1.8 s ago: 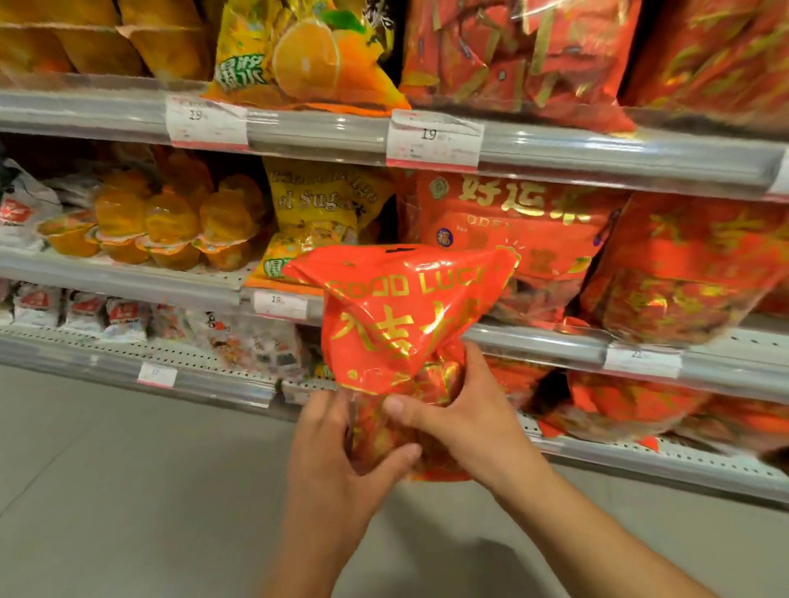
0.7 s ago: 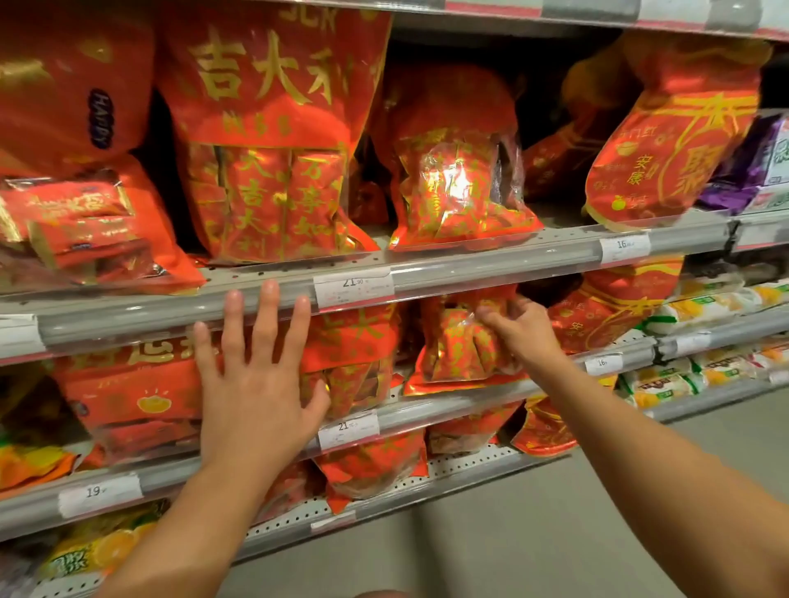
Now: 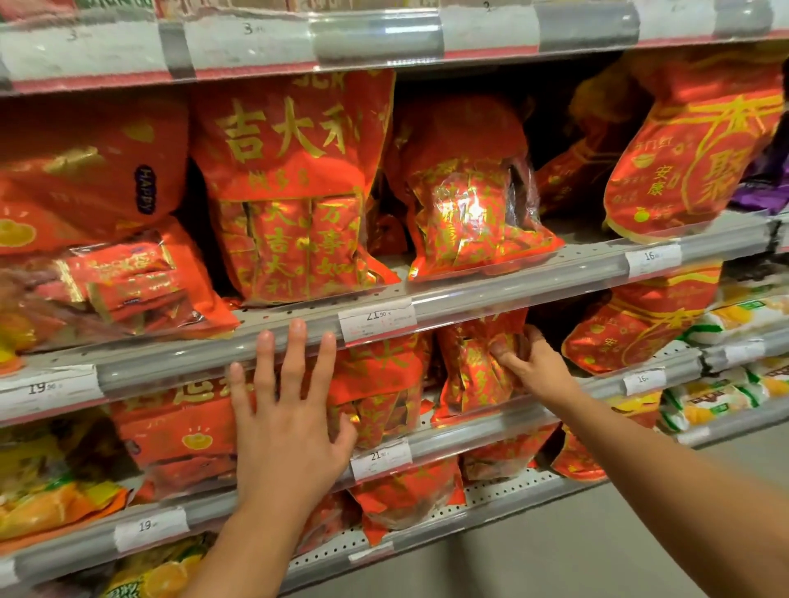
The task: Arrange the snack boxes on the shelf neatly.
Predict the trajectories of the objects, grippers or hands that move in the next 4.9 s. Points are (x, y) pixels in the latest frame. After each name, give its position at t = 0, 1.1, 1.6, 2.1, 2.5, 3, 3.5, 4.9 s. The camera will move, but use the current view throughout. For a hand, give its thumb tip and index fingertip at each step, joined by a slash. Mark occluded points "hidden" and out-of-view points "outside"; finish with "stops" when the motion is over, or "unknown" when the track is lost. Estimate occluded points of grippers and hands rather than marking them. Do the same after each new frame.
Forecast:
left hand: (337, 418)/(320, 337) (240, 418)/(219, 357) (145, 422)/(147, 352) unknown
right hand: (488, 351)/(511, 329) (354, 430)/(345, 335) (330, 390)/(334, 318) unknown

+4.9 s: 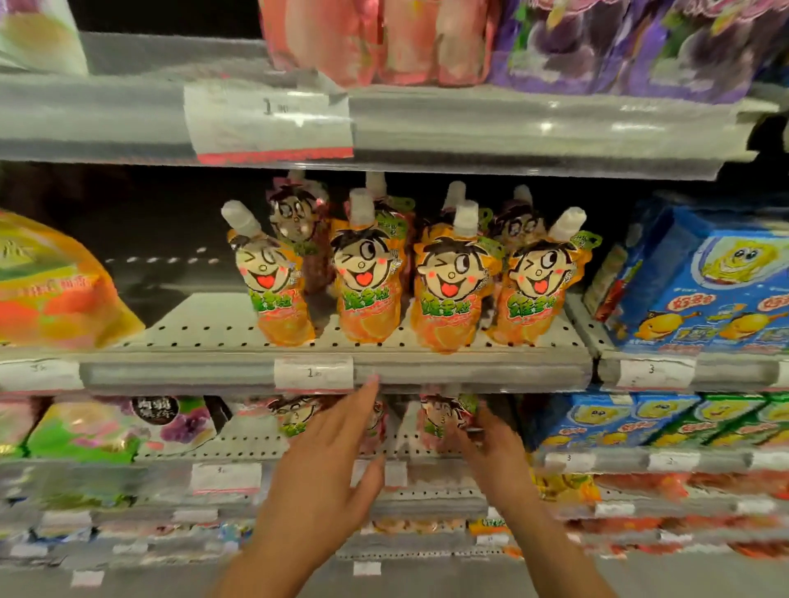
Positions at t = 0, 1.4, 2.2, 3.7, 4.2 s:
pink jelly drink pouch: (444, 419) (556, 407) (488, 287) (489, 300) (484, 302)
purple jelly drink pouch: outside outside outside (523, 454) (504, 418)
left hand: (384, 455)/(374, 374) (668, 452)/(643, 385) (481, 285)/(476, 261) (489, 280)/(477, 255) (487, 286)/(472, 257)
right hand: (445, 417)/(455, 422) (570, 467)/(576, 431) outside (546, 428)/(545, 442) (534, 404)/(525, 403)

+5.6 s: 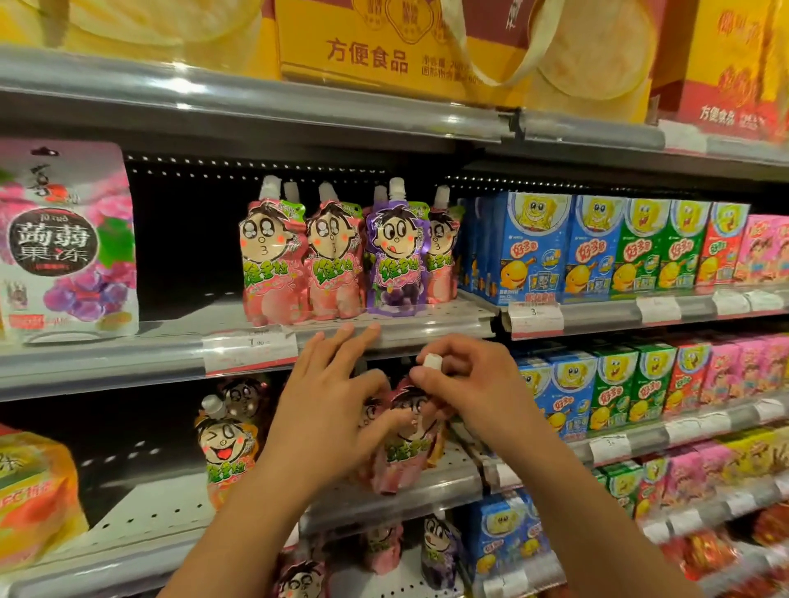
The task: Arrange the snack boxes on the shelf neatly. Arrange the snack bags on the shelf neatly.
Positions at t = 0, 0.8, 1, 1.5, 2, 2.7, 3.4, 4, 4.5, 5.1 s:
pink jelly drink pouch: (408, 432) (474, 238) (460, 251) (455, 269) stops
purple jelly drink pouch: (397, 255) (397, 255) (397, 255) (397, 255) (397, 255) (402, 245) (517, 591) outside outside outside
pink jelly drink pouch: (382, 546) (382, 546) (382, 546) (382, 546) (382, 546) (382, 546) (382, 546) (382, 546) (394, 554) outside
left hand: (408, 409)/(381, 398) (390, 397)/(379, 345) (389, 400)/(380, 344) (390, 400)/(382, 345) (391, 399)/(385, 348) (389, 398)/(385, 346) (391, 395)/(387, 349) (412, 579)/(381, 537) (389, 547)/(386, 542) outside
right hand: (416, 372)/(422, 366) (493, 166)/(503, 168) (472, 188)/(480, 191) (462, 186)/(458, 162) (395, 212)/(408, 172) (420, 189)/(443, 187) (516, 552)/(532, 540) outside outside outside

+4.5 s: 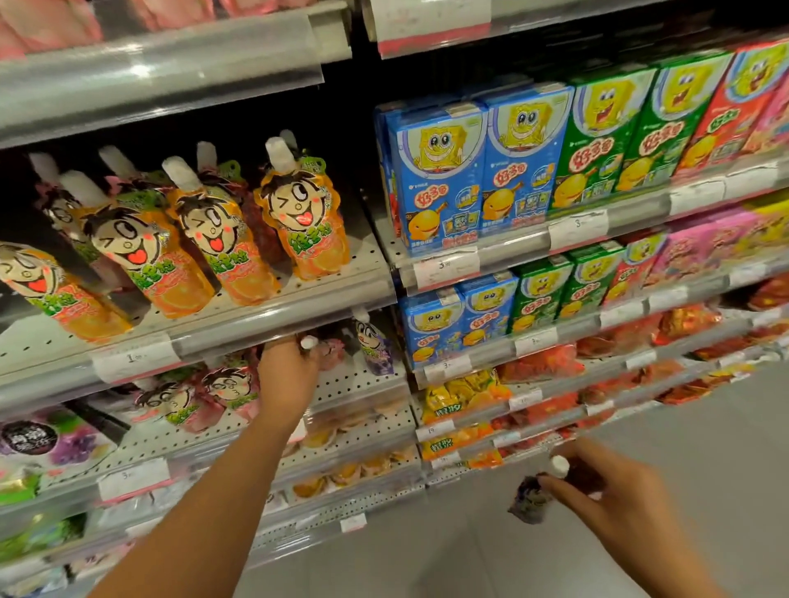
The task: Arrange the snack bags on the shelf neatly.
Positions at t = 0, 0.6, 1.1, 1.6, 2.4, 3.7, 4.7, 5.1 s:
purple jelly drink pouch: (533, 496) (376, 434) (273, 358) (277, 353) (266, 353) stops
pink jelly drink pouch: (328, 353) (274, 473) (232, 490) (217, 488) (303, 477) outside outside outside
left hand: (316, 349)/(313, 345) (254, 458)/(252, 455) (208, 484)/(200, 484) (196, 480)/(190, 475) (289, 451)/(291, 448) (106, 187)/(83, 94) (88, 194)/(72, 100) outside
right hand: (543, 494)/(553, 476) (410, 416)/(417, 411) (309, 344)/(317, 343) (309, 324)/(322, 312) (294, 461)/(282, 444) outside outside outside

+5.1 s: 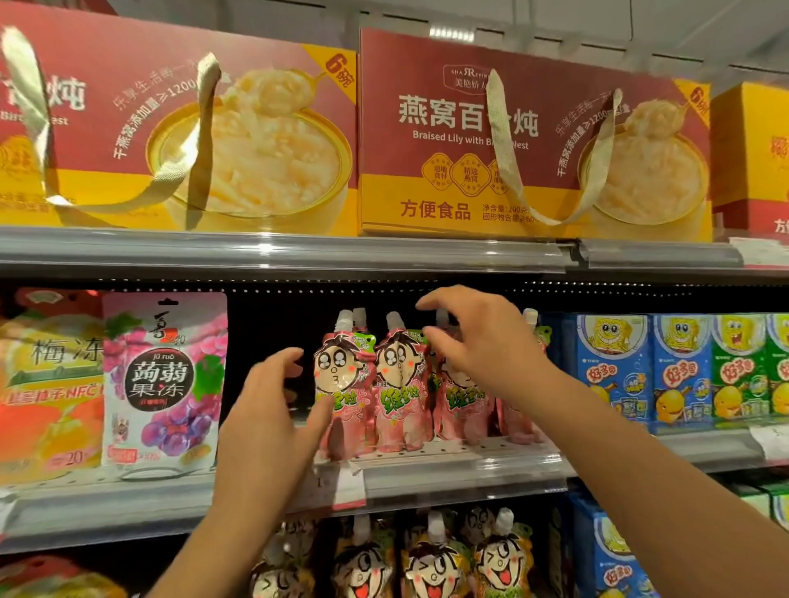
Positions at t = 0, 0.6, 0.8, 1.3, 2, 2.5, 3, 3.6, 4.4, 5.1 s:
left hand: (331, 399)/(303, 355) (330, 394)/(318, 393) (331, 395)/(319, 392) (331, 398)/(312, 390) (324, 408)/(295, 386) outside outside outside outside outside
right hand: (423, 325)/(417, 295) (391, 341)/(390, 300) (392, 338)/(387, 301) (448, 337)/(457, 314) (504, 452)/(500, 433) outside outside outside outside outside

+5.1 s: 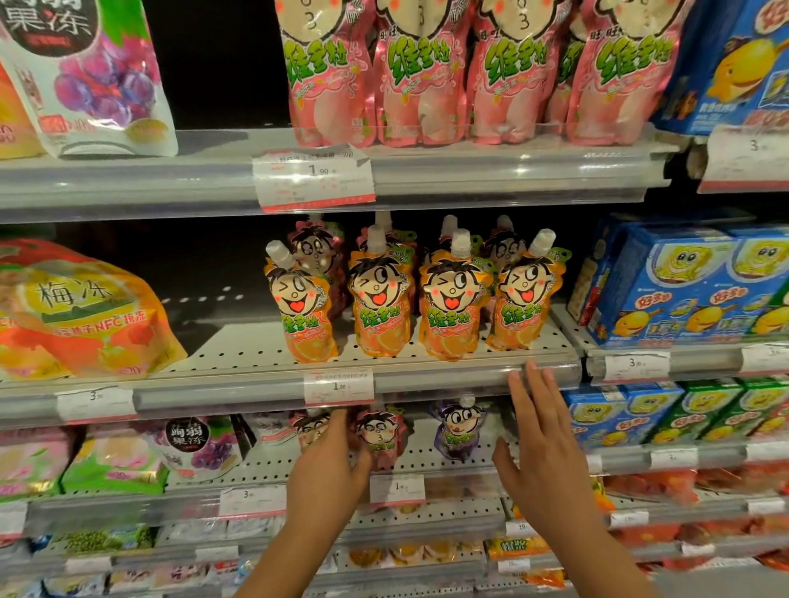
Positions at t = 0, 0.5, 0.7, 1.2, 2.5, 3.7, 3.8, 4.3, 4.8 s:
pink jelly drink pouch: (381, 435) (386, 471) (391, 475) (408, 477) (555, 295) (527, 295) stops
orange jelly drink pouch: (523, 301) (523, 301) (523, 301) (578, 333) (636, 476) (518, 493) (509, 494) (557, 526) (503, 508)
pink jelly drink pouch: hidden hidden (380, 416) (380, 416) (380, 416) (380, 416) (380, 416) (386, 418) (382, 479)
left hand: (367, 442)/(354, 410) (373, 470)/(372, 456) (377, 478)/(374, 463) (395, 469)/(389, 458) (529, 262)/(531, 247) (379, 465)/(375, 420) (384, 437)/(373, 397) (381, 407)/(373, 411) (375, 473)/(365, 461)
right hand: (500, 441)/(518, 376) (522, 408)/(535, 353) (549, 309)/(579, 261) (624, 314)/(625, 304) (684, 454)/(695, 437) (534, 475)/(530, 463) (524, 474)/(521, 468) (578, 516)/(569, 487) (520, 488)/(511, 486)

